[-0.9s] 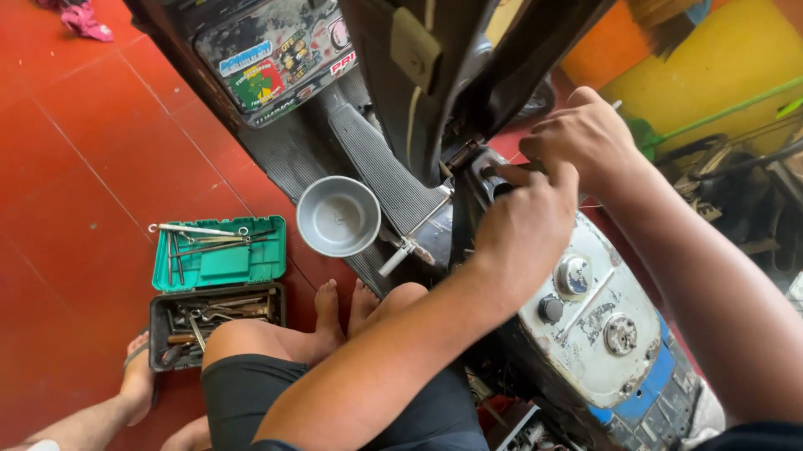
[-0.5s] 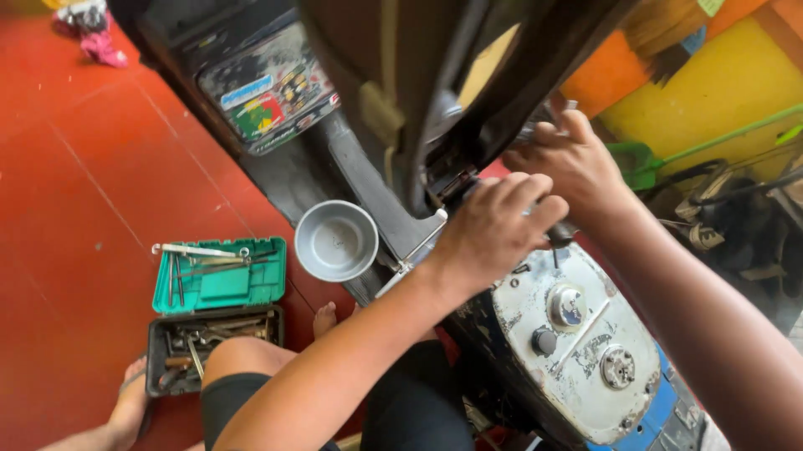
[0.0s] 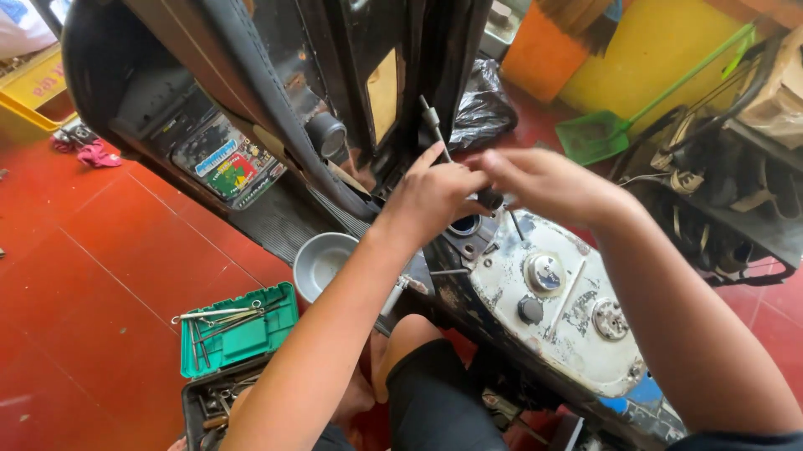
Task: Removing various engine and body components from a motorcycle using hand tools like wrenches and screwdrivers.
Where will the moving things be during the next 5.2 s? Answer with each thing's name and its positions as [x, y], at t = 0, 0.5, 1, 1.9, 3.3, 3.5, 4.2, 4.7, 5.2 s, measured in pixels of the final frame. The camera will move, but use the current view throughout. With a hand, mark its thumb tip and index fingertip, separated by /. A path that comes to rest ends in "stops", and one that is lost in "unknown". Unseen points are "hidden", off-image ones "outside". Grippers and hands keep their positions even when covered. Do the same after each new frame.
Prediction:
metal socket wrench with sliding T-handle: [464, 175] [471, 173] [465, 175] [515, 158] [517, 179] [498, 182] [475, 175] [490, 152] [514, 158]
black motorcycle seat: [345, 81] [345, 81] [345, 81] [345, 81] [345, 81] [349, 54] [328, 45] [329, 36] [329, 31]
left hand: [483, 215]/[483, 181] [470, 168]/[454, 154] [449, 169]/[428, 176] [503, 190]/[525, 178] [264, 101]/[221, 69] [299, 57]/outside [303, 64]/outside [303, 77]/outside [287, 86]/outside
right hand: [483, 151]/[474, 173] [482, 193]/[487, 202] [466, 184]/[483, 189] [466, 123]/[465, 122] [499, 148]/[531, 94] [487, 141]/[526, 82] [466, 164]/[459, 89] [474, 172]/[480, 155] [506, 180]/[501, 168]

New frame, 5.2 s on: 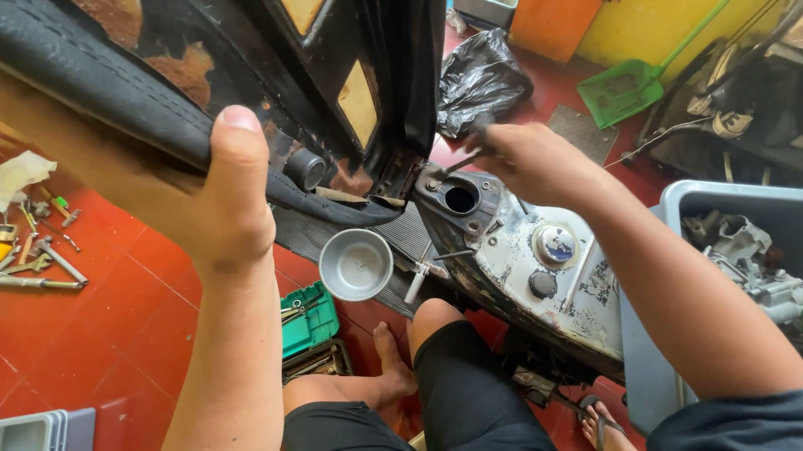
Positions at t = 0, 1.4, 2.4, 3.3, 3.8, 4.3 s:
metal socket wrench with sliding T-handle: [474, 148] [512, 228] [522, 243] [532, 266] stops
black motorcycle seat: [263, 69] [252, 48] [252, 29] [234, 42] [203, 28] outside
left hand: [216, 140]/[17, 80] [251, 127]/outside [230, 128]/[6, 47] [223, 173]/outside [208, 178]/outside [394, 126]/outside
right hand: [483, 166]/[478, 154] [513, 240]/[524, 227] [520, 247]/[534, 230] [481, 222]/[485, 189] [482, 217]/[491, 189] [478, 136]/[480, 108]

